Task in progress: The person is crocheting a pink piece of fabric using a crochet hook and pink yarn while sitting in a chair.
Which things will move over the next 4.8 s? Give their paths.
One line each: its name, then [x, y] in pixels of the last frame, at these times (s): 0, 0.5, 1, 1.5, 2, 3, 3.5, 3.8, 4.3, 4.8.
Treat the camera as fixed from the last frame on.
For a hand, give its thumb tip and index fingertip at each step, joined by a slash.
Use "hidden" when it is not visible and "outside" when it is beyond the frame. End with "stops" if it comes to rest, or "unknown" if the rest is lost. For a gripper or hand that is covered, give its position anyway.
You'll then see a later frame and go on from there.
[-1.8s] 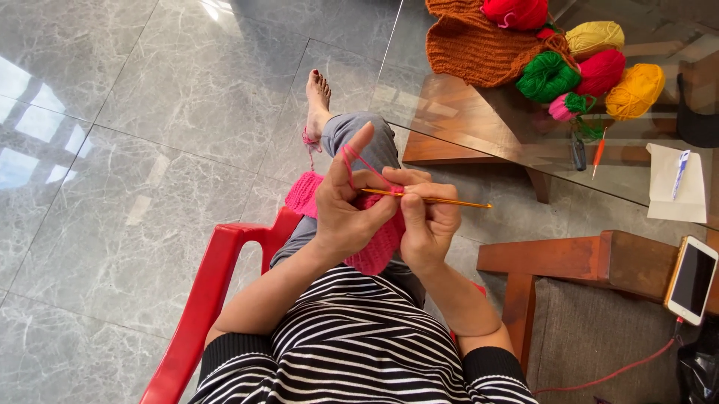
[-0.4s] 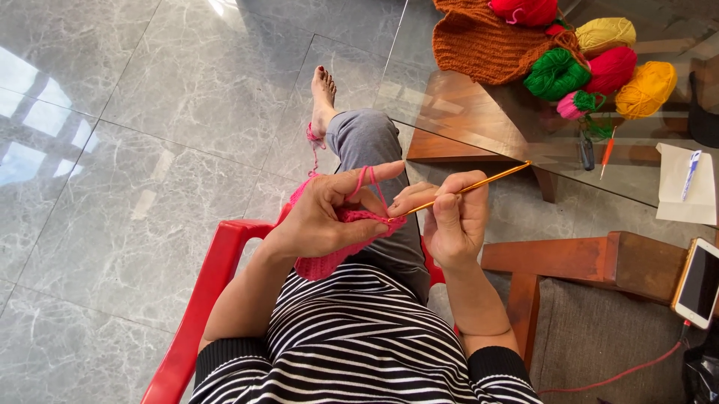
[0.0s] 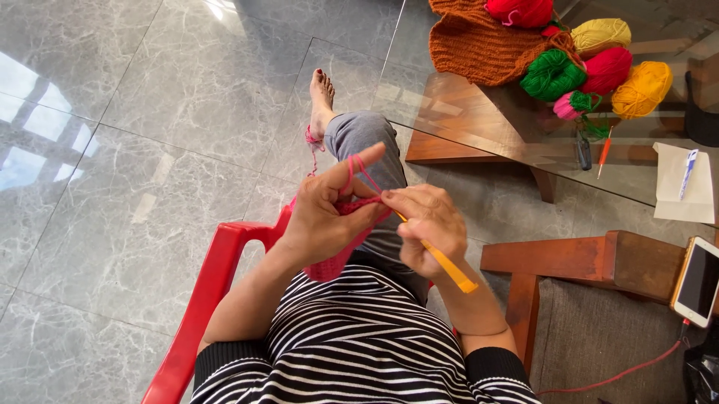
pink crocheted fabric: [337, 238] [359, 236] [354, 236] [388, 240] [387, 242] [367, 244] [351, 248] [358, 250] [366, 236] [358, 239]
gold crochet hook: [429, 247] [441, 245] [446, 201] [476, 192] [461, 199] [440, 220] [477, 230] [463, 194] [410, 204] [446, 221]
left hand: [384, 206]/[381, 147] [396, 215]/[387, 140] [397, 218]/[397, 167] [342, 193]/[324, 224] [324, 195]/[331, 215] [405, 220]/[370, 117] [397, 228]/[399, 147] [399, 231]/[410, 156] [394, 190]/[364, 129] [389, 209]/[376, 135]
right hand: [397, 235]/[398, 232] [410, 236]/[413, 225] [433, 195]/[434, 199] [472, 194]/[466, 195] [456, 203]/[449, 201] [425, 223]/[428, 214] [453, 229]/[447, 226] [459, 201]/[451, 198] [392, 195]/[402, 196] [428, 220]/[430, 212]

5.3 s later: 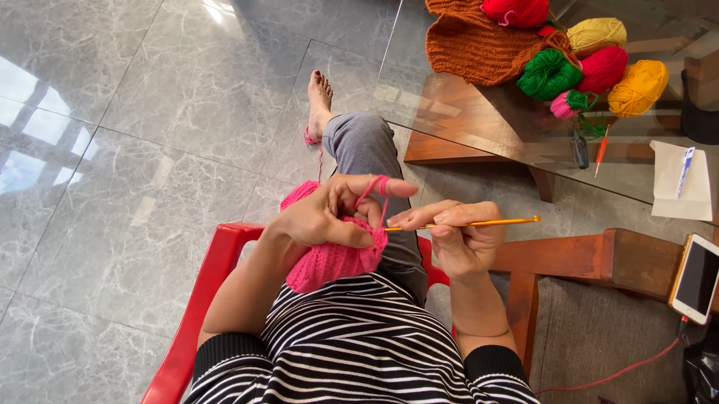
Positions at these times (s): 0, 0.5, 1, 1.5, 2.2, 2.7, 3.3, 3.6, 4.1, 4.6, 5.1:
pink crocheted fabric: [335, 252] [333, 252] [334, 258] [332, 251] [327, 251] [375, 219] [378, 226] [364, 223] [364, 235] [340, 236] [360, 237]
gold crochet hook: [461, 224] [462, 215] [463, 238] [462, 212] [449, 209] [451, 174] [432, 170] [428, 217] [452, 177] [450, 191] [411, 212]
left hand: [377, 245]/[411, 183] [381, 243]/[418, 192] [373, 239]/[409, 192] [379, 240]/[404, 188] [378, 241]/[407, 204] [420, 210]/[404, 133] [358, 250]/[350, 122] [400, 203]/[343, 121] [408, 229]/[382, 131] [395, 224]/[386, 144] [397, 199]/[370, 127]
right hand: [442, 228]/[444, 221] [445, 221]/[446, 214] [438, 246]/[440, 236] [443, 218]/[446, 211] [428, 217]/[434, 211] [442, 170]/[441, 172] [428, 169]/[430, 168] [405, 200]/[412, 202] [454, 175]/[449, 174] [434, 195]/[438, 193] [394, 210]/[403, 213]

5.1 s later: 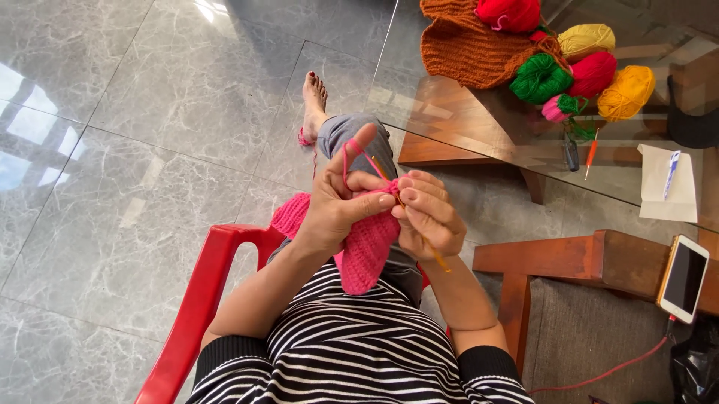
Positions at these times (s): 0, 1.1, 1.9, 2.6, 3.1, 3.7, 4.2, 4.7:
pink crocheted fabric: [359, 238] [371, 231] [364, 235] [364, 240] [375, 248] [376, 220] [393, 217] [387, 217]
gold crochet hook: [410, 213] [461, 186] [454, 209] [461, 187] [412, 207] [393, 175] [415, 180] [410, 176]
left hand: [396, 200]/[370, 128] [345, 202]/[349, 221] [398, 211]/[388, 137] [386, 220]/[397, 169] [376, 221]/[374, 204] [370, 188]/[366, 176] [394, 189]/[391, 175] [389, 186]/[384, 172]
right hand: [393, 211]/[402, 214] [452, 186]/[453, 187] [441, 209]/[435, 208] [457, 187]/[457, 183] [415, 211]/[419, 204] [667, 259]/[689, 253] [690, 299]/[687, 294] [636, 271]/[666, 276]

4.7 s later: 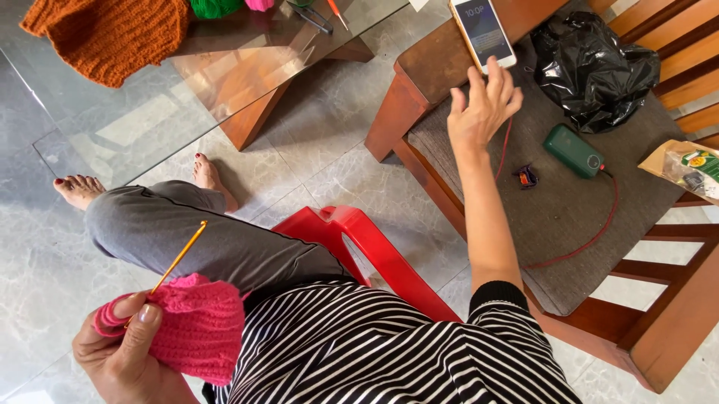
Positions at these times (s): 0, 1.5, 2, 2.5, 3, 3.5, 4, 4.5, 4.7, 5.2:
pink crocheted fabric: [193, 328] [164, 358] [192, 300] [162, 336] [136, 374] outside [155, 399] outside outside [173, 327]
gold crochet hook: [171, 269] [125, 287] [198, 227] [194, 274] [158, 286] [173, 277] [184, 280] [184, 260] [160, 252] [165, 222]
left hand: [156, 310]/[137, 304] [129, 331]/outside [208, 280]/[93, 240] [180, 284]/[71, 263] [152, 324]/[50, 279] [141, 346]/[38, 306] [165, 360]/[149, 298] [166, 368]/[141, 317] [155, 319]/[83, 307] [77, 384]/[101, 384]
right hand: [452, 86]/[470, 72] [109, 308]/[105, 305] [184, 232]/[194, 236] [164, 292]/[181, 279] [149, 301]/[155, 284] [161, 296]/[167, 282] [177, 305]/[181, 285] [180, 280]/[185, 263] [149, 270]/[163, 261] [150, 237]/[166, 227]

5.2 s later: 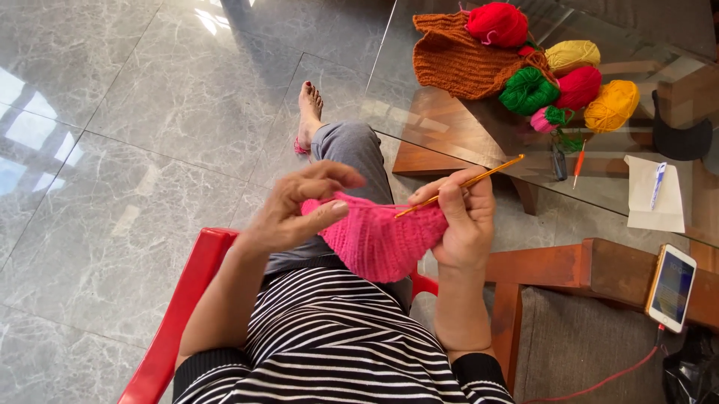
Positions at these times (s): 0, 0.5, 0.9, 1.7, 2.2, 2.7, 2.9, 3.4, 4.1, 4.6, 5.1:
pink crocheted fabric: [380, 236] [376, 246] [355, 252] [351, 245] [329, 246] [322, 239] [336, 237] [347, 253] [352, 246] [351, 242] [349, 240]
gold crochet hook: [461, 187] [460, 194] [436, 236] [417, 215] [451, 198] [450, 236] [411, 250] [453, 248] [447, 221] [401, 222] [401, 218]
left hand: [349, 209]/[336, 220] [396, 262]/[351, 132] [395, 229]/[362, 133] [390, 214]/[328, 122] [383, 230]/[370, 137] [370, 222]/[374, 141] [374, 199]/[349, 120] [385, 230]/[367, 130] [380, 227]/[371, 140] [389, 208]/[357, 132] [380, 207]/[347, 143]
right hand: [449, 186]/[450, 189] [448, 196]/[446, 195] [415, 228]/[427, 222] [398, 198]/[409, 199] [453, 201]/[441, 199] [415, 230]/[419, 226] [379, 226]/[390, 226] [428, 246]/[428, 235] [434, 220]/[434, 215] [380, 218]/[391, 213] [384, 206]/[392, 202]

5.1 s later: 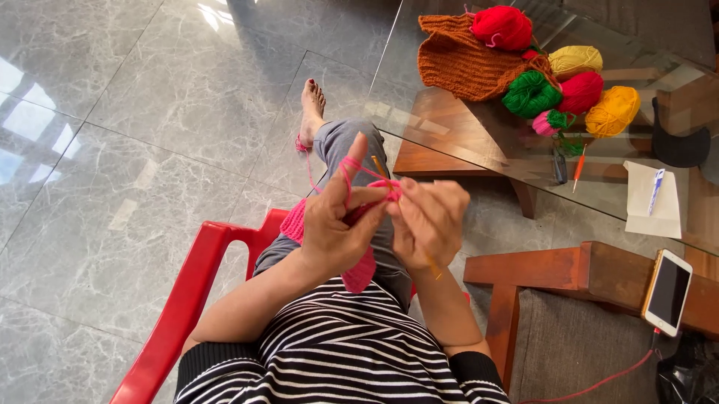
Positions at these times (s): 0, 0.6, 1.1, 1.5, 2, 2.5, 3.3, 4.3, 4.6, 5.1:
pink crocheted fabric: [353, 238] [350, 249] [353, 246] [354, 241] [361, 242] [348, 236] [335, 256] [360, 247] [393, 255] [377, 251]
gold crochet hook: [406, 218] [466, 226] [450, 206] [424, 211] [408, 214] [450, 228] [452, 233] [441, 205] [477, 205] [477, 214]
left hand: [385, 207]/[354, 142] [387, 229]/[384, 153] [391, 226]/[392, 166] [390, 211]/[373, 146] [400, 203]/[379, 139] [377, 213]/[375, 153] [368, 246]/[403, 205] [407, 224]/[407, 172] [349, 230]/[316, 236] [402, 254]/[353, 134]
right hand: [388, 205]/[397, 202] [449, 230]/[439, 221] [444, 211]/[434, 208] [398, 214]/[402, 207] [390, 207]/[397, 206] [430, 227]/[429, 221] [432, 239]/[433, 232] [418, 199]/[421, 198] [464, 207]/[463, 205] [456, 214]/[459, 212]

